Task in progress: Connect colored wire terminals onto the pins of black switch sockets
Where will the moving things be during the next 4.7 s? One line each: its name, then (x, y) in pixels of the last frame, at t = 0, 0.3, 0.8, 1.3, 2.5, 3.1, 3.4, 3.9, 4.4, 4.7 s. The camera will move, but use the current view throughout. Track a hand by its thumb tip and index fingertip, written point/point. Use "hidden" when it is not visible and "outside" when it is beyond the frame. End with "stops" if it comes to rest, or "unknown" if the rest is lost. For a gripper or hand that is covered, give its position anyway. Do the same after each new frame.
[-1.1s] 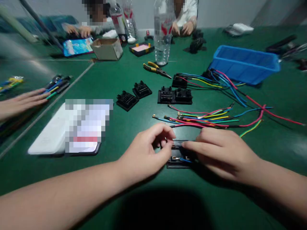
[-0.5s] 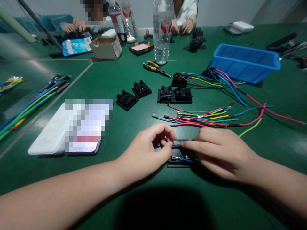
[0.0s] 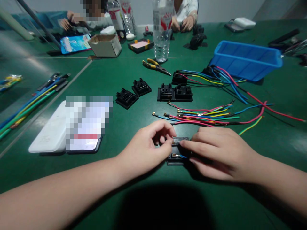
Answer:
yellow-green wire: (245, 130) (242, 131) (245, 131) (246, 132) (240, 134) (240, 134) (194, 144) (190, 144) (188, 144) (186, 144)
right hand: (192, 156)/(183, 150) (188, 159)/(181, 148) (188, 160)/(181, 148) (189, 161)/(180, 150) (188, 161)/(180, 150) (188, 161)/(181, 148) (195, 156)/(185, 141) (198, 157)/(189, 154) (198, 159)/(187, 154) (196, 157)/(186, 155)

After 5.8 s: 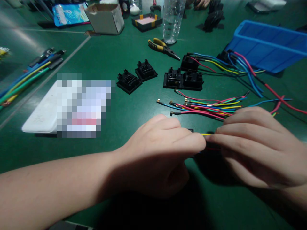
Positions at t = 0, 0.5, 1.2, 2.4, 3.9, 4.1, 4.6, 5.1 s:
black switch socket with wires: (190, 143) (185, 142) (187, 142) (185, 145) stops
yellow-green wire: (207, 135) (200, 134) (193, 133) (193, 136) (190, 136) (190, 136) (191, 136) (193, 136)
left hand: (179, 160)/(193, 155) (176, 133)/(189, 126) (184, 138)/(195, 128) (183, 129)/(188, 130) (181, 130)/(188, 133) (181, 129)/(189, 132) (180, 130)/(189, 133) (181, 127)/(185, 131)
right hand: (218, 147)/(209, 143) (208, 156)/(197, 151) (209, 142)/(201, 136) (206, 141)/(198, 136) (204, 153)/(190, 146) (206, 154)/(191, 147) (206, 146)/(196, 139) (205, 140)/(195, 136)

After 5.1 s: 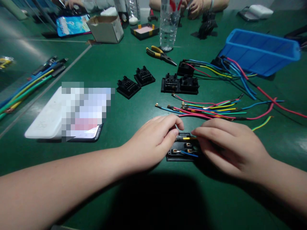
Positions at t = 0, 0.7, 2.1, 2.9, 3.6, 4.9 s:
right hand: (202, 142)/(192, 138) (201, 136)/(196, 133) (195, 154)/(185, 142) (196, 150)/(187, 143) (202, 138)/(198, 131) (206, 129)/(201, 121)

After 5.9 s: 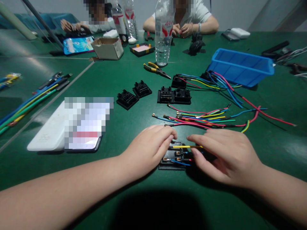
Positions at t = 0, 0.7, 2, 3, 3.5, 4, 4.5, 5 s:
black switch socket with wires: (173, 157) (172, 157) (176, 157) (176, 150) (174, 150) (176, 151) stops
yellow-green wire: (196, 147) (184, 147) (188, 148) (184, 142) stops
left hand: (172, 139)/(176, 142) (171, 136)/(176, 140) (176, 144)/(178, 142) (183, 158)/(181, 145) (181, 157)/(180, 145) (181, 153)/(181, 144) (177, 148)/(181, 142) (177, 148)/(186, 136)
right hand: (193, 150)/(189, 144) (192, 152)/(185, 150) (189, 152)/(197, 158) (190, 160)/(187, 158) (195, 168)/(184, 160) (194, 167)/(186, 163) (192, 169)/(186, 166) (192, 170)/(186, 164)

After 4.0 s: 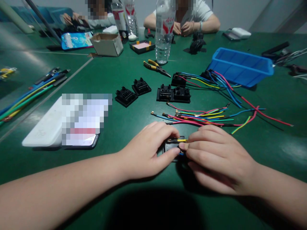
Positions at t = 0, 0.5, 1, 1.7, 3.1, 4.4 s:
yellow-green wire: (184, 141) (184, 141) (183, 140) (192, 140) (189, 139) (207, 139)
left hand: (179, 150)/(179, 142) (175, 145)/(179, 140) (175, 146)/(185, 134) (173, 147)/(183, 139) (173, 147)/(182, 143) (173, 146)/(182, 143)
right hand: (192, 164)/(184, 160) (190, 166)/(184, 163) (190, 167)/(184, 161) (193, 178)/(184, 165) (187, 182)/(185, 173) (186, 179)/(184, 172)

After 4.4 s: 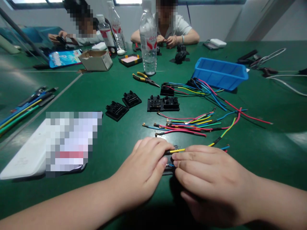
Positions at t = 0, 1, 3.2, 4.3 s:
black switch socket with wires: (170, 161) (170, 155) (146, 132) (177, 77)
yellow-green wire: (197, 148) (181, 146) (175, 121) (206, 84)
left hand: (166, 159)/(175, 153) (167, 162)/(170, 147) unknown
right hand: (181, 194)/(179, 186) (188, 149)/(180, 148) (192, 129)/(191, 130) (219, 105)/(222, 93)

